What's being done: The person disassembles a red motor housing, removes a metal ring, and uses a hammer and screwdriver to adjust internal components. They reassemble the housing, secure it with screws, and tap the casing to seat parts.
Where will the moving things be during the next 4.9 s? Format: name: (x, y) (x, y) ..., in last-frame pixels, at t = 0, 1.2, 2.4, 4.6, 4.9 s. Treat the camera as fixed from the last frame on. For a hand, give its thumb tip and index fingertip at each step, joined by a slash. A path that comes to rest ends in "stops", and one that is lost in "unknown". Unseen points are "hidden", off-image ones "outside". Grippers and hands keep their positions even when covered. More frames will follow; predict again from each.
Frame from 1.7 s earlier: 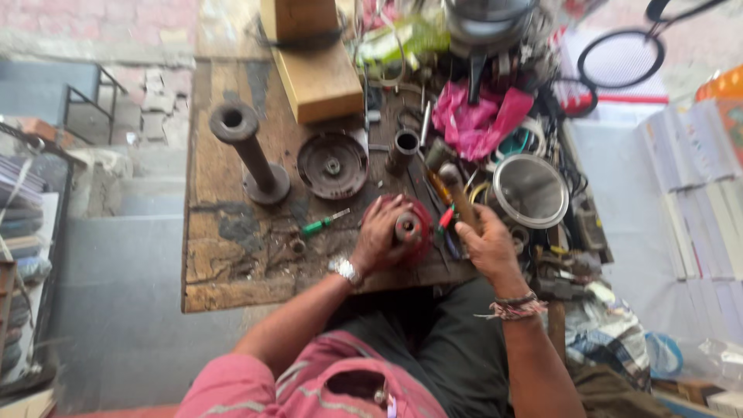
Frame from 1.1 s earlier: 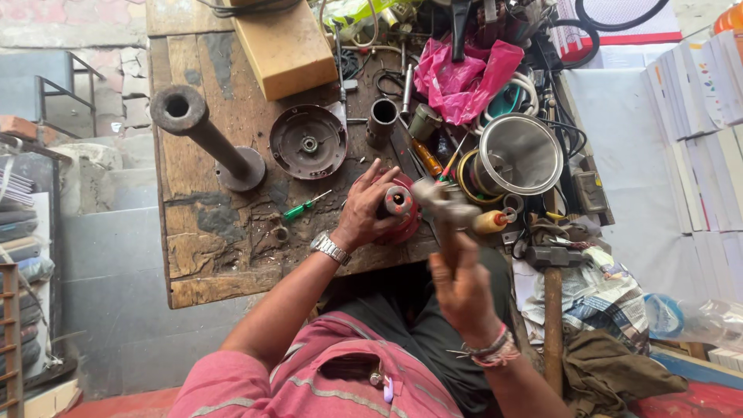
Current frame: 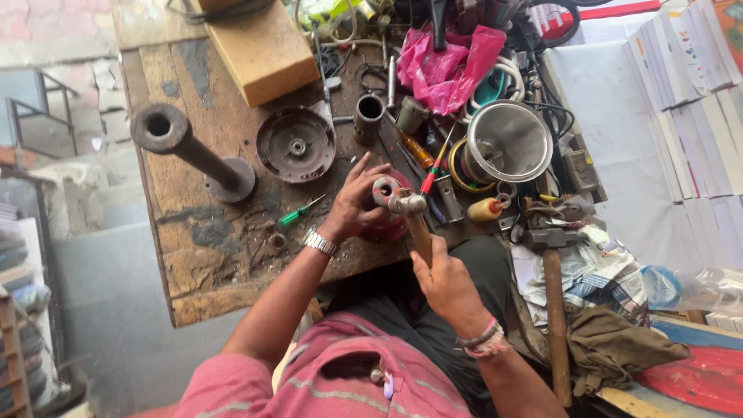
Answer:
small ball-peen hammer with wooden handle: (419, 233) (410, 211) (479, 238) hidden (416, 252)
short thick metal sleeve: (384, 192) (383, 200) (379, 207) (368, 218) (376, 216)
red motor housing with stator: (381, 208) (377, 205) (373, 207) (365, 210) (366, 209)
left hand: (382, 210)/(389, 180) (387, 211)/(389, 184) (383, 220)/(382, 195) (363, 236)/(374, 202) (375, 228)/(376, 203)
right hand: (412, 256)/(426, 237) (410, 225)/(421, 205) (452, 269)/(464, 242) (664, 224)/(647, 217) (419, 269)/(422, 261)

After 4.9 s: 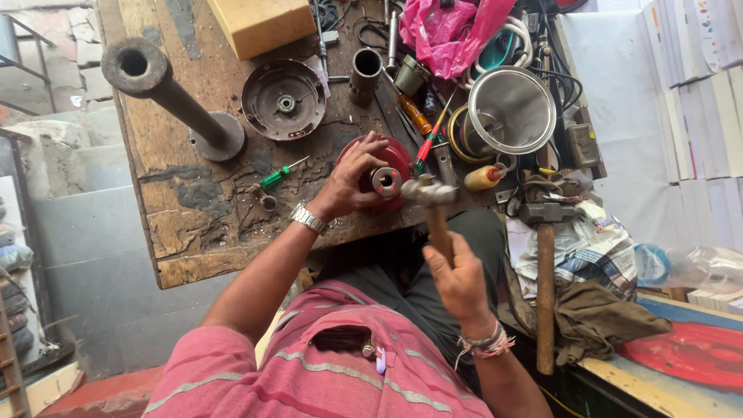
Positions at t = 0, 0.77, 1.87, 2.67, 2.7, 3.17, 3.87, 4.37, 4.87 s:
small ball-peen hammer with wooden handle: (438, 225) (522, 299) (452, 181) (441, 153) (448, 146) stops
short thick metal sleeve: (385, 182) (385, 183) (386, 183) (313, 197) (315, 196) (317, 195) stops
left hand: (384, 196)/(387, 167) (385, 199)/(387, 169) (388, 199)/(390, 169) (319, 206)/(305, 181) (320, 206)/(307, 179) (352, 224)/(332, 194) (362, 237)/(348, 212) (367, 243)/(360, 212) (383, 245)/(376, 216)
right hand: (435, 246)/(438, 237) (470, 293)/(477, 264) (447, 200)/(464, 177) (446, 188)/(463, 164) (459, 183)/(479, 158) (626, 295)/(705, 288) (561, 211)/(606, 187) (531, 230)/(564, 208) (534, 201)/(564, 177)

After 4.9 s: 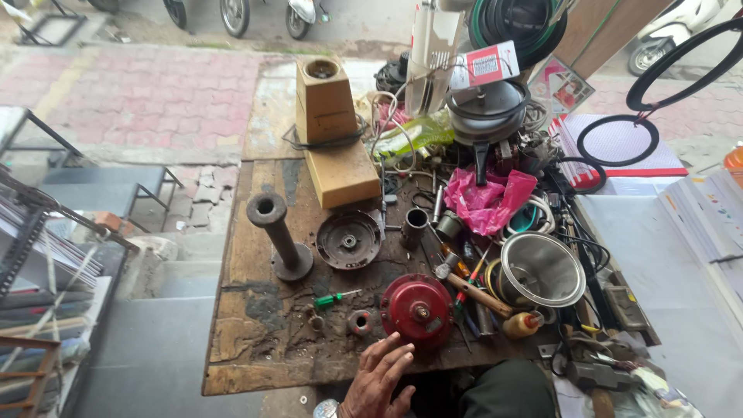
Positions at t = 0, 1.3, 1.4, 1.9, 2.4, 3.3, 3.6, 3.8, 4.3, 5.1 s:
small ball-peen hammer with wooden handle: (474, 291) (474, 291) (474, 291) (474, 291) (474, 291) (474, 291) (474, 291) (474, 291) (478, 293) (481, 262)
red motor housing with stator: (418, 311) (418, 310) (419, 309) (427, 305) (424, 312) (399, 287) (398, 286) (418, 306) (421, 312) (424, 310)
left hand: (412, 388)/(408, 354) (425, 300)/(399, 270) (416, 285)/(404, 275) (404, 272)/(437, 290) (402, 281)/(432, 300) (383, 262)/(411, 275) (384, 252)/(395, 265) (411, 273)/(408, 268) (432, 316)/(415, 265) (380, 329)/(356, 288)
right hand: (553, 349)/(575, 328) (476, 369)/(481, 354) (474, 364)/(482, 348) (417, 346)/(453, 281) (426, 335)/(455, 287) (441, 374)/(446, 373) (443, 370)/(448, 369) (449, 367)/(452, 366) (476, 313)/(482, 294) (484, 280)/(487, 257)

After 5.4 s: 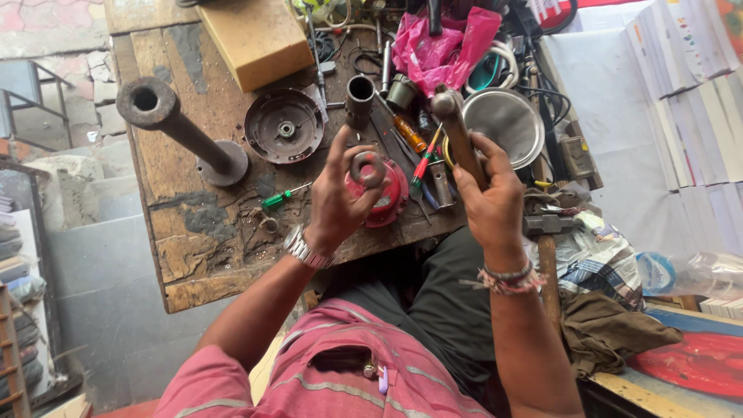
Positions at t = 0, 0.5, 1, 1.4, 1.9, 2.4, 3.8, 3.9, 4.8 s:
small ball-peen hammer with wooden handle: (460, 142) (447, 187) (405, 190) (468, 188) (474, 192) (423, 230) (434, 243) (440, 245) (449, 240)
short thick metal sleeve: (367, 172) (376, 181) (380, 187) (381, 190) (381, 189) (382, 191) (383, 190) (381, 189) (332, 213)
left hand: (385, 182)/(341, 128) (386, 196)/(373, 163) (389, 204)/(383, 171) (388, 206)/(383, 177) (389, 206)/(384, 177) (392, 207)/(387, 179) (391, 201)/(383, 171) (391, 201)/(381, 172) (373, 220)/(343, 172)
right hand: (456, 169)/(471, 136) (441, 207)/(456, 169) (405, 207)/(412, 183) (417, 218)/(424, 199) (422, 238)/(419, 219) (413, 250)/(427, 226) (427, 260)/(431, 250) (434, 263)/(433, 257) (454, 260)/(452, 230)

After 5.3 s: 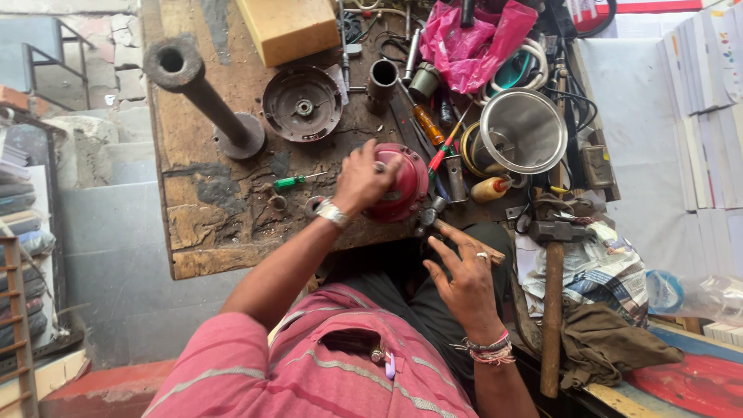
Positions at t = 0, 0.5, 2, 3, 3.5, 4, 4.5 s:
red motor housing with stator: (392, 183) (392, 190) (350, 183) (344, 184) (357, 196) (358, 197) (365, 196)
stainless steel mixer jar: (518, 134) (518, 134) (518, 134) (516, 126) (498, 68) stops
left hand: (399, 158)/(374, 141) (378, 152)/(411, 173) (330, 149)/(372, 160) (323, 148)/(369, 157) (336, 163)/(383, 177) (331, 170)/(382, 180) (337, 172)/(387, 179)
right hand: (427, 264)/(432, 236) (392, 230)/(423, 170) (426, 229)/(428, 221) (517, 154)/(508, 154) (512, 98)/(525, 76) (464, 152)/(467, 146) (470, 156)/(469, 158)

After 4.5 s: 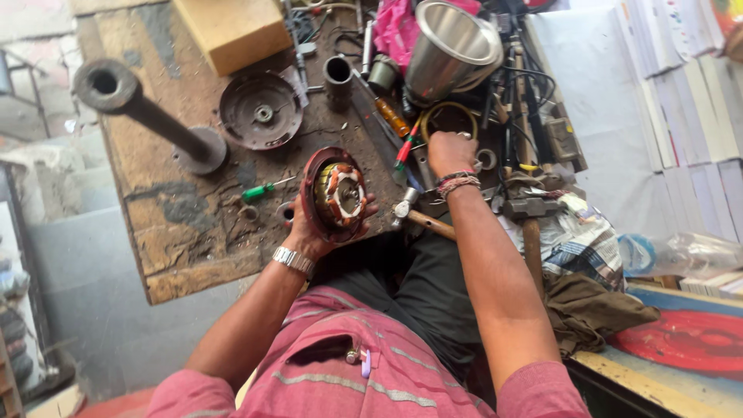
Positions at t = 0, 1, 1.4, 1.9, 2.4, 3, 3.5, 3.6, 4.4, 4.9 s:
red motor housing with stator: (334, 195) (334, 189) (337, 188) (337, 183) (350, 196) (349, 192) (341, 192) stops
brass-coloured metal ring: (449, 128) (386, 121) (332, 173) (341, 182) (353, 199) (352, 195) (345, 192) stops
left hand: (304, 174)/(356, 175) (311, 166)/(363, 166) (306, 167)/(353, 163) (321, 162)/(359, 158) (334, 170)/(369, 167) (331, 171)/(364, 171) (335, 175)/(370, 176) (333, 171)/(368, 173) (314, 172)/(371, 170) (318, 180)/(369, 170)
right hand: (436, 144)/(436, 145) (399, 146)/(401, 116) (359, 223)/(354, 219) (349, 234)/(350, 212) (342, 230)/(356, 147) (335, 237)/(351, 155) (372, 207)/(384, 167) (367, 215)/(375, 179) (375, 226)/(375, 208) (363, 235)/(365, 211)

